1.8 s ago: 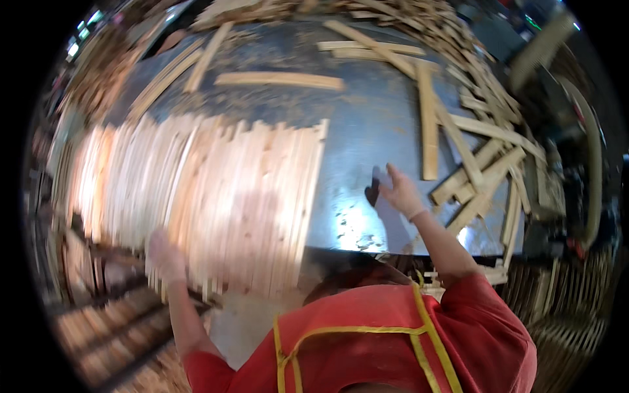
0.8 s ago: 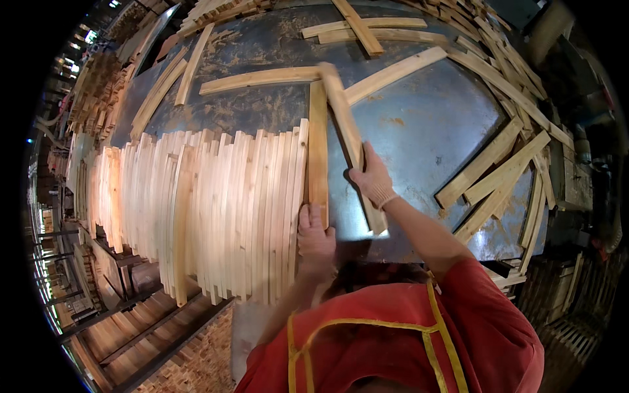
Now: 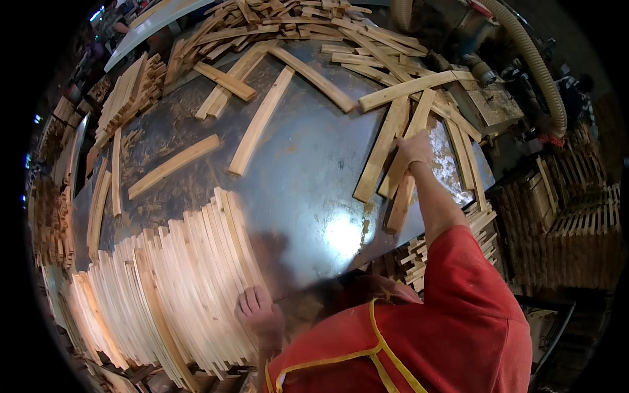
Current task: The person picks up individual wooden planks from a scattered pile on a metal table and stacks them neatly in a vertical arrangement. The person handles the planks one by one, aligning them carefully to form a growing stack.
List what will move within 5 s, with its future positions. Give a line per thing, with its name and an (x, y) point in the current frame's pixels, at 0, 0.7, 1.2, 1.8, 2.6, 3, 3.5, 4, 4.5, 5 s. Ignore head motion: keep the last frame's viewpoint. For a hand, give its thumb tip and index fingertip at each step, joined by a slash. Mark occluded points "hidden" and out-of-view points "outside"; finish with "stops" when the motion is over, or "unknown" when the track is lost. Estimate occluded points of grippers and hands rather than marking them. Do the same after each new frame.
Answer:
wooden plank: (381, 149) (331, 199) (273, 243) (250, 243) hidden hidden hidden hidden hidden hidden
wooden plank: (408, 142) (343, 195) (306, 229) (259, 239) hidden hidden hidden hidden hidden hidden
knotted wooden plank: (413, 88) (413, 88) (413, 88) (325, 104) (326, 171) (284, 251) (284, 251) hidden hidden hidden
pale wooden plank: hidden hidden hidden hidden (369, 157) (369, 157) (356, 144) (280, 253) (272, 266) (259, 234)
left hand: (270, 302)/(258, 286) (309, 271)/(308, 256) (290, 309)/(281, 298) (273, 274)/(258, 258) (270, 297)/(249, 288) (302, 351)/(299, 346) (277, 352)/(285, 343) (264, 307)/(244, 292) (187, 358)/(171, 356) (289, 292)/(277, 275)
right hand: (400, 140)/(417, 138) (334, 195)/(336, 181) (303, 243)/(305, 230) (333, 123)/(319, 100) (329, 191)/(328, 182) (296, 243)/(297, 225) (372, 157)/(374, 136) (284, 247)/(286, 233) (277, 271)/(278, 236) (310, 141)/(308, 121)

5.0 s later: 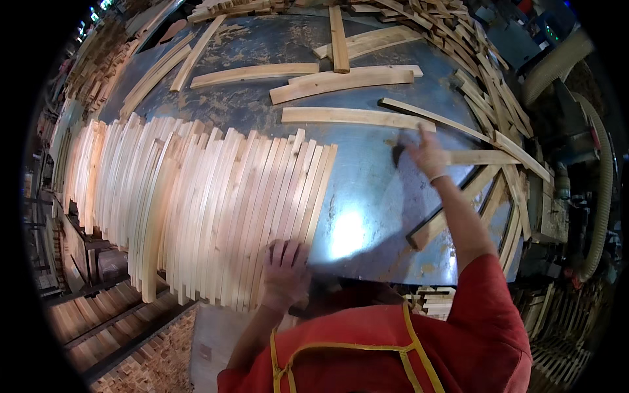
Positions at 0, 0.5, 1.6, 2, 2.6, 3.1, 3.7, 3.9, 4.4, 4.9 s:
narrow wooden plank: (437, 118) (359, 88) hidden hidden hidden hidden hidden hidden hidden hidden
bundle of aligned planks: hidden hidden (298, 228) (330, 226) (350, 164) (327, 237) (320, 233) (321, 221) (185, 188) (119, 192)
left hand: (306, 269)/(306, 247) (304, 267)/(304, 251) (233, 293)/(238, 289) (291, 263)/(272, 249) (337, 168)/(287, 146) (295, 252)/(285, 217) (288, 247)/(264, 235) (302, 245)/(275, 231) (152, 186)/(139, 168) (102, 189)/(97, 183)
right hand: (407, 147)/(415, 128) (385, 106)/(386, 94) (346, 226)/(357, 206) (368, 198)/(371, 184) (408, 155)/(411, 130) (368, 253)/(373, 222) (349, 246)/(359, 240) (343, 247)/(344, 238) (212, 200)/(218, 191) (113, 200)/(118, 201)

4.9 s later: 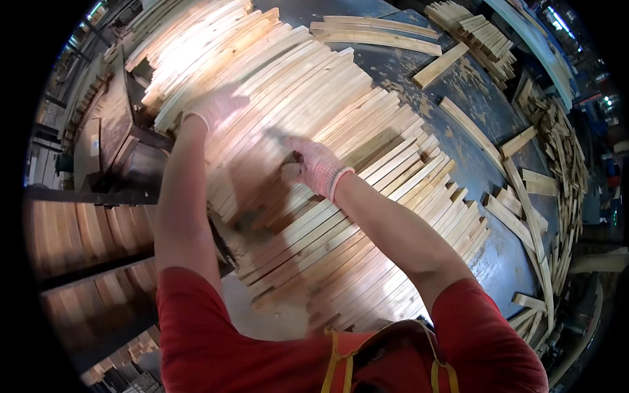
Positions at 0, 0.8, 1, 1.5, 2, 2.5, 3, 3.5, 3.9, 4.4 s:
bundle of aligned planks: (280, 126) (266, 116) (266, 116) (266, 116) hidden hidden hidden hidden hidden hidden
small bundle of planks: (339, 216) (341, 206) (344, 195) (273, 115) (259, 117) (259, 117) (259, 117) (259, 117) (259, 117) hidden
bundle of aligned planks: hidden (421, 254) (421, 254) (421, 254) (421, 254) (423, 275) (425, 254) (352, 184) (356, 176) (356, 176)
yellowish wooden plank: hidden hidden hidden hidden hidden hidden hidden hidden (389, 213) (437, 196)
left hand: (248, 96)/(237, 78) (326, 233)/(304, 190) (333, 215)/(304, 182) (266, 108)/(247, 83) (266, 271)/(259, 265) (349, 300)/(340, 282) (391, 288)/(375, 237) (297, 153)/(281, 130) (333, 191)/(323, 151) (414, 265)/(410, 218)
right hand: (287, 141)/(284, 142) (373, 263)/(371, 244) (336, 238)/(328, 227) (264, 143)/(264, 133) (447, 283)/(455, 272) (445, 283)/(446, 267) (449, 275)/(440, 260) (382, 209)/(378, 198) (402, 198)/(401, 202) (430, 205)/(428, 188)

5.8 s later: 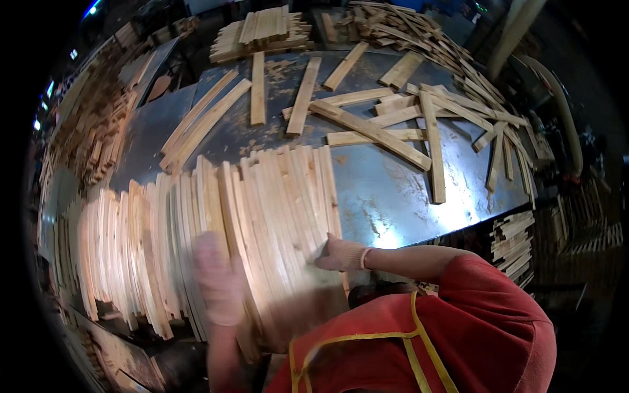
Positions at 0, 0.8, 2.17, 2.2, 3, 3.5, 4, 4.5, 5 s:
tan wooden plank: (371, 133) (395, 162) (521, 245) (521, 246) hidden hidden hidden hidden hidden
orange-tinted wooden plank: (378, 137) (378, 137) (390, 155) (390, 155) (399, 223) (325, 225) (333, 240) (333, 240) hidden
wooden plank: hidden hidden hidden hidden (390, 152) (390, 152) (367, 168) (357, 190) (356, 210)
pale wooden plank: hidden hidden hidden hidden (387, 137) (387, 137) (387, 137) (379, 150) (357, 207)
left hand: (231, 260)/(211, 235) (316, 251)/(299, 228) (374, 138)/(348, 149) (375, 137)/(350, 148) (379, 193)/(370, 186) (324, 201)/(314, 186) (384, 194)/(358, 187) (379, 214)/(362, 209) (360, 241)/(341, 223)
right hand: (319, 265)/(334, 256) (397, 196)/(381, 197) (505, 251)/(506, 257) (507, 250)/(508, 257) (497, 214)/(497, 208) (426, 185)/(425, 165) (407, 193)/(399, 182) (424, 179)/(417, 164) (406, 218)/(398, 208)

